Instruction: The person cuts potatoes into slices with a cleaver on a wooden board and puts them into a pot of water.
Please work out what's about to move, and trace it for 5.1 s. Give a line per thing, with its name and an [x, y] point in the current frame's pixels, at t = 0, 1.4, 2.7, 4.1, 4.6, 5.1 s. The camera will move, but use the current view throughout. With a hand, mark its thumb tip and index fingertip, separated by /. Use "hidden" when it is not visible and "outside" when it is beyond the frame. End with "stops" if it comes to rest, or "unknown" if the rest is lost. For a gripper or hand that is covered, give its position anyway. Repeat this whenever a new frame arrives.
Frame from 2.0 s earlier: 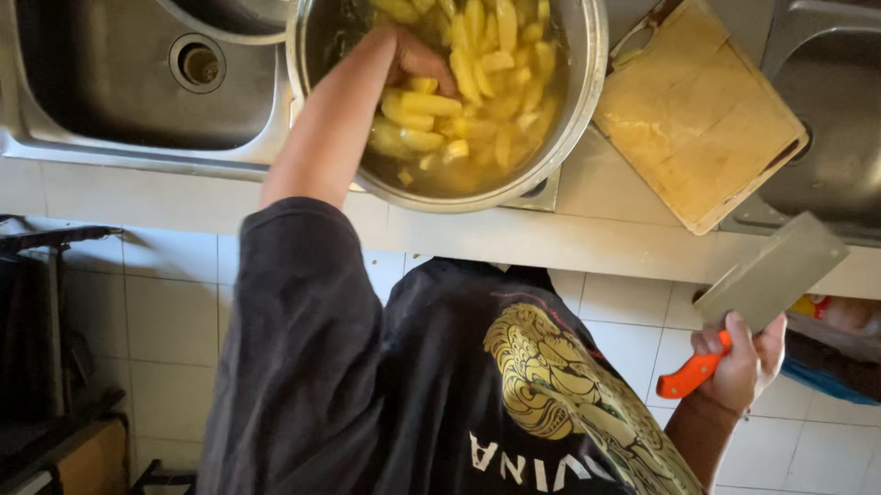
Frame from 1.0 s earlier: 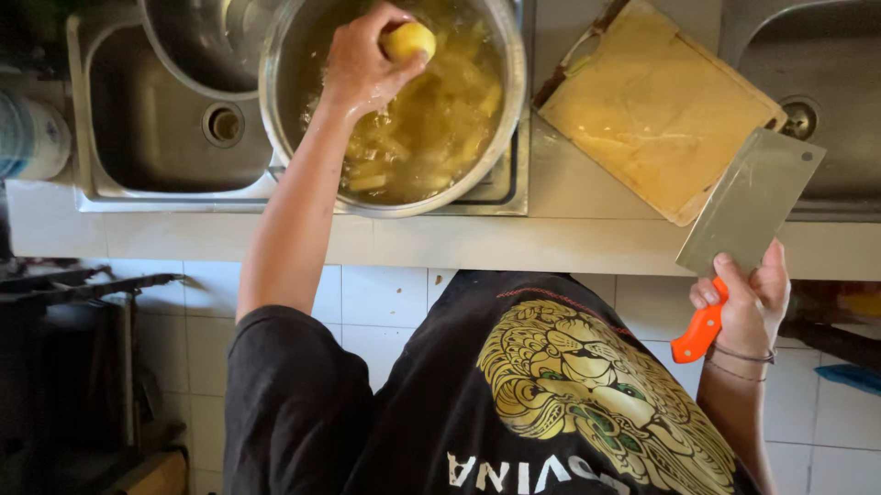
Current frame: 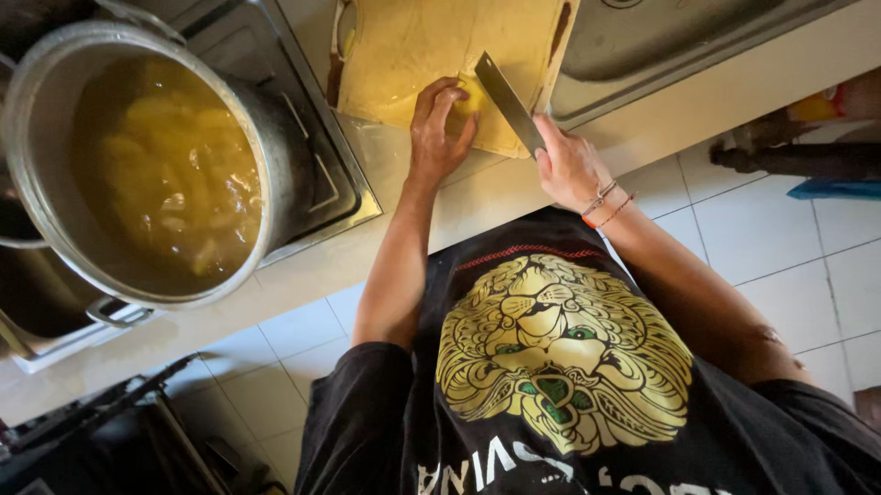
cleaver with orange handle: [511, 107] [476, 121] [470, 104] [517, 127] [552, 125] [491, 124]
peeled potato: [467, 96] [466, 118] [461, 106] [406, 106] stops
left hand: [474, 112]/[463, 94] [461, 135]/[457, 114] [477, 115]/[460, 93] [518, 44]/[511, 10] [477, 129]/[471, 86] [472, 141]/[465, 107]
right hand: [540, 153]/[537, 118] [528, 173]/[509, 142] [509, 160]/[500, 114] [546, 180]/[521, 143] [583, 176]/[579, 135] [534, 179]/[521, 147]

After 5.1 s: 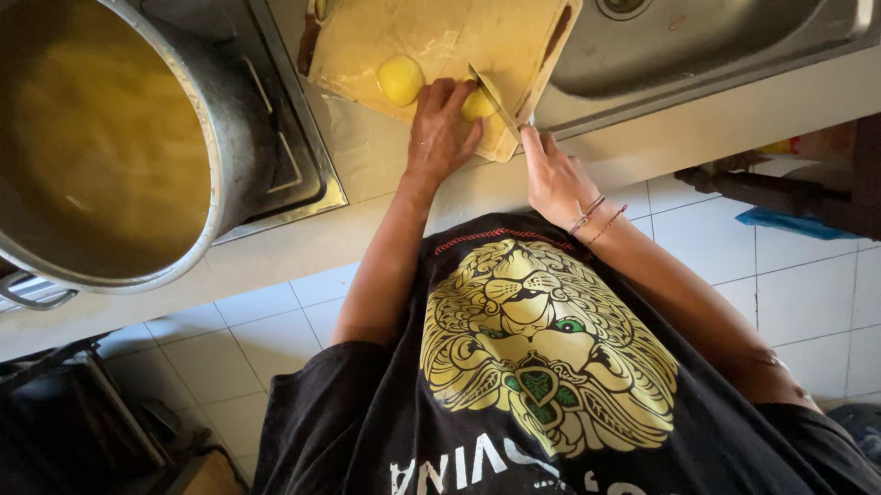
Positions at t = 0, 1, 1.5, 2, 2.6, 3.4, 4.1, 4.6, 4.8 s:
cleaver with orange handle: [498, 104] [493, 106] [509, 106] [500, 94] [504, 89] [482, 95] [473, 92] [469, 107] [472, 108]
peeled potato: [401, 78] [401, 78] [402, 72] [455, 96] stops
peeled potato half: [479, 103] [484, 88] [500, 64] stops
left hand: [476, 121]/[473, 83] [471, 110]/[469, 83] [452, 112]/[445, 86] [456, 121]/[441, 88] [474, 116]/[444, 71] [458, 120]/[441, 81] [451, 118]/[449, 84] [452, 115]/[439, 91] [451, 114]/[441, 90]
right hand: [537, 167]/[528, 133] [532, 171]/[523, 137] [539, 158]/[545, 116] [532, 149]/[532, 99] [533, 142]/[533, 106] [529, 146]/[515, 111] [520, 152]/[506, 108] [524, 159]/[504, 122] [526, 166]/[507, 124]

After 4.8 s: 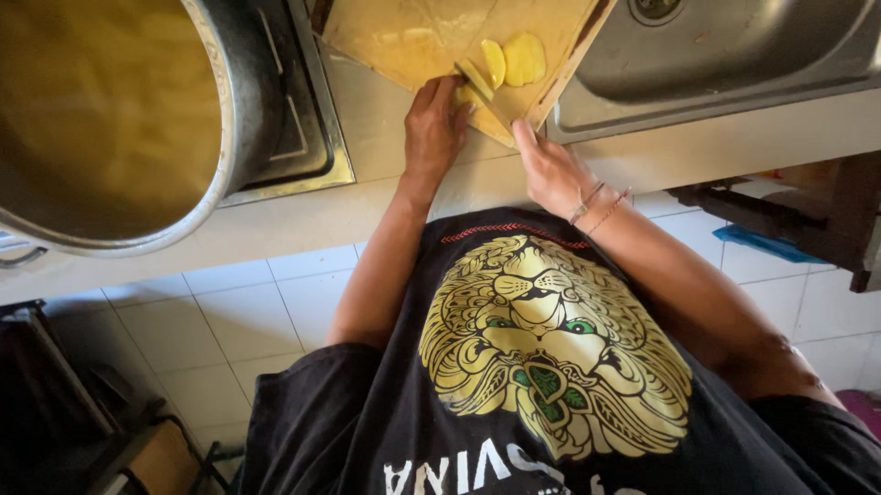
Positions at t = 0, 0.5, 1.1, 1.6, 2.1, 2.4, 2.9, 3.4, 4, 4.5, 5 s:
cleaver with orange handle: [487, 102] [594, 58] [554, 68] [480, 63] [325, 69] [450, 84] [547, 120] [520, 121] [525, 125] [554, 132] [540, 125]
peeled potato: [474, 83] [475, 72] [488, 53] [461, 33] outside hidden hidden hidden hidden hidden hidden
peeled potato half: [523, 59] [523, 59] [517, 49] [486, 37] hidden hidden hidden hidden hidden hidden hidden
peeled potato: hidden hidden hidden hidden hidden hidden hidden [286, 122] [190, 5] [400, 23] [443, 57]
left hand: [467, 106]/[461, 80] [468, 105]/[456, 64] [540, 75]/[481, 29] [514, 57]/outside outside [189, 22]/outside [239, 88]/[236, 73] [274, 101]/[286, 95] outside [409, 54]/outside [437, 42]/[425, 26]
right hand: [535, 166]/[521, 122] [596, 109]/[608, 77] [569, 104]/[575, 60] [496, 117]/[492, 76] [369, 126]/[352, 80] [464, 152]/[475, 87] [544, 179]/[553, 146] [522, 176]/[532, 143] [526, 174]/[532, 139] [548, 172]/[563, 141] [538, 169]/[546, 142]

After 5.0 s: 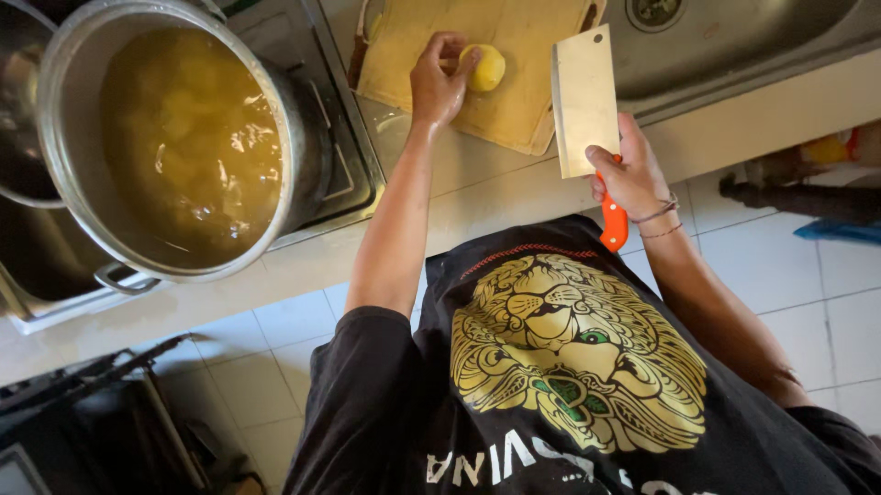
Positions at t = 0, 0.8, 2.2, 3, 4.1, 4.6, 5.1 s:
cleaver with orange handle: [585, 110] [555, 92] [592, 92] [515, 101] [511, 121] [499, 111] [515, 79]
peeled potato: [482, 67] [484, 50] [473, 58] [494, 88] [500, 93] [506, 85] [496, 65]
left hand: [476, 54]/[463, 43] [461, 98]/[453, 58] [493, 87]/[481, 29] [493, 114]/[488, 94] [495, 125]/[493, 99] [497, 123]/[497, 94] [507, 45]/[499, 30]
right hand: [588, 153]/[592, 126] [570, 133]/[579, 104] [591, 139]/[600, 116] [560, 155]/[551, 123] [548, 174]/[535, 138] [534, 172]/[527, 127] [529, 132]/[539, 84]

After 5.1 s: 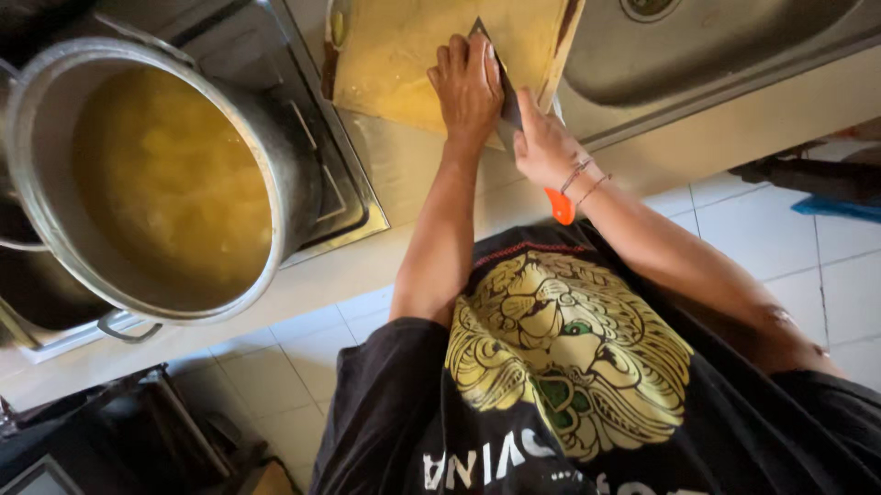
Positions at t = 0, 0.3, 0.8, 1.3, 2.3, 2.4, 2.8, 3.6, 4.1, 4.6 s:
cleaver with orange handle: [501, 85] [501, 119] [516, 108] [540, 136] [464, 118] [466, 118] [471, 110] [461, 119] [448, 136] [451, 128]
peeled potato: [478, 76] [406, 79] [394, 79] [403, 99] [436, 110] [435, 109] [435, 116] [440, 111] [427, 105] [435, 96]
left hand: [490, 52]/[481, 37] [396, 34]/[386, 28] [517, 32]/[508, 5] [426, 103]/[386, 72] [444, 127]/[431, 99] [441, 125]/[430, 98] [440, 124]/[430, 101] [433, 130]/[428, 111] [411, 130]/[402, 121] [425, 122]/[414, 114]
right hand: [519, 138]/[526, 89] [534, 164]/[524, 121] [535, 162]/[491, 126] [584, 186]/[560, 140] [516, 169]/[496, 136] [518, 168]/[498, 136] [513, 155]/[500, 115] [514, 173]/[496, 131] [501, 175]/[485, 144] [504, 172]/[484, 138]

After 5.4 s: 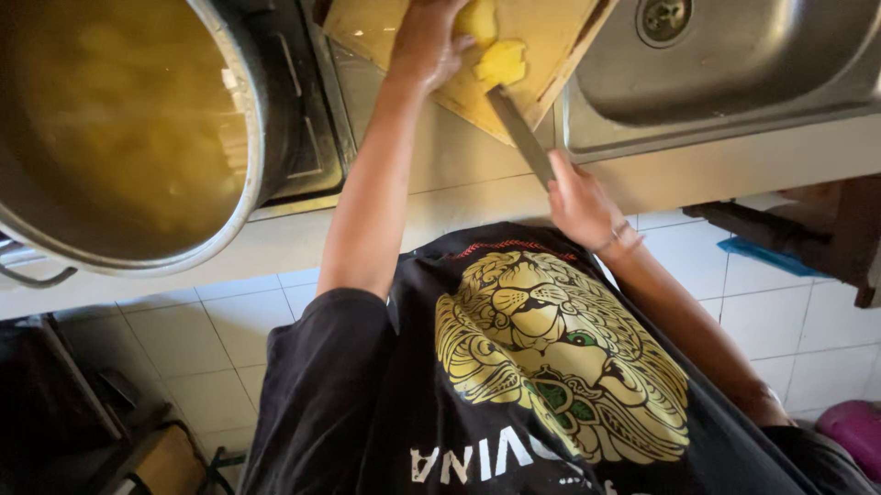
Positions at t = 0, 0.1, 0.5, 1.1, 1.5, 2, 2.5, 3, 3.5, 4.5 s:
cleaver with orange handle: [522, 135] [531, 122] [545, 100] [538, 135] [524, 119] [504, 116] [490, 96] [492, 107] [494, 103] [484, 116]
peeled potato half: [476, 21] [472, 33] [472, 93] [482, 116] [478, 104] [488, 96] [496, 89] [484, 100] [466, 112] [472, 85]
left hand: [473, 39]/outside [458, 53]/[476, 10] [460, 113]/[470, 71] [482, 135]/[467, 90] [484, 125]/[462, 88] [473, 119]/[473, 91] [474, 115]/[477, 87] [468, 108]/[468, 88] [461, 120]/[463, 96] [452, 100]/[444, 87]
right hand: [557, 182]/[558, 154] [555, 174]/[560, 140] [563, 157]/[575, 114] [559, 184]/[566, 148] [551, 173]/[554, 139] [555, 176]/[539, 146] [533, 165]/[522, 122] [542, 165]/[530, 140] [529, 158]/[527, 110] [529, 174]/[517, 133]

